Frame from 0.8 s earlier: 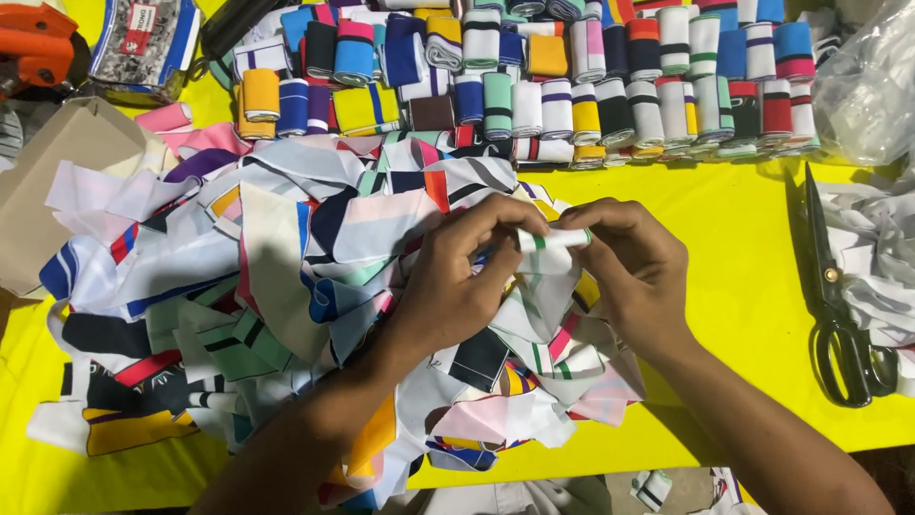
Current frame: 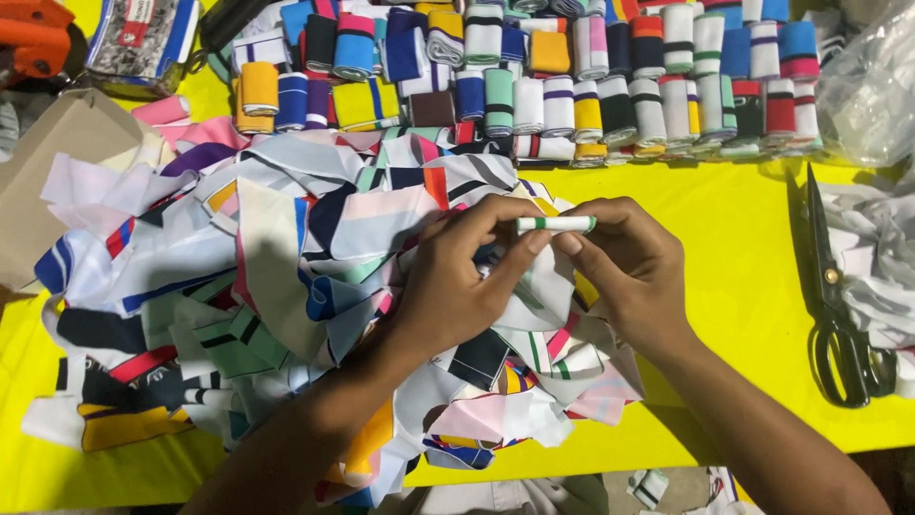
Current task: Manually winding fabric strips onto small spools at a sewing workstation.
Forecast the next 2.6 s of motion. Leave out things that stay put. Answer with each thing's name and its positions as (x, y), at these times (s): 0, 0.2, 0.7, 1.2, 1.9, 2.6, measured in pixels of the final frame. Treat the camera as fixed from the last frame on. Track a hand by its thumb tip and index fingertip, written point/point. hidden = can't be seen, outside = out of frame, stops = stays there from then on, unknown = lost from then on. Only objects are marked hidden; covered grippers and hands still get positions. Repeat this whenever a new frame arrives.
left hand: (541, 238)/(545, 215) (535, 237)/(547, 224) (504, 226)/(540, 212) (526, 226)/(530, 208) (534, 235)/(538, 213) (499, 222)/(531, 219)

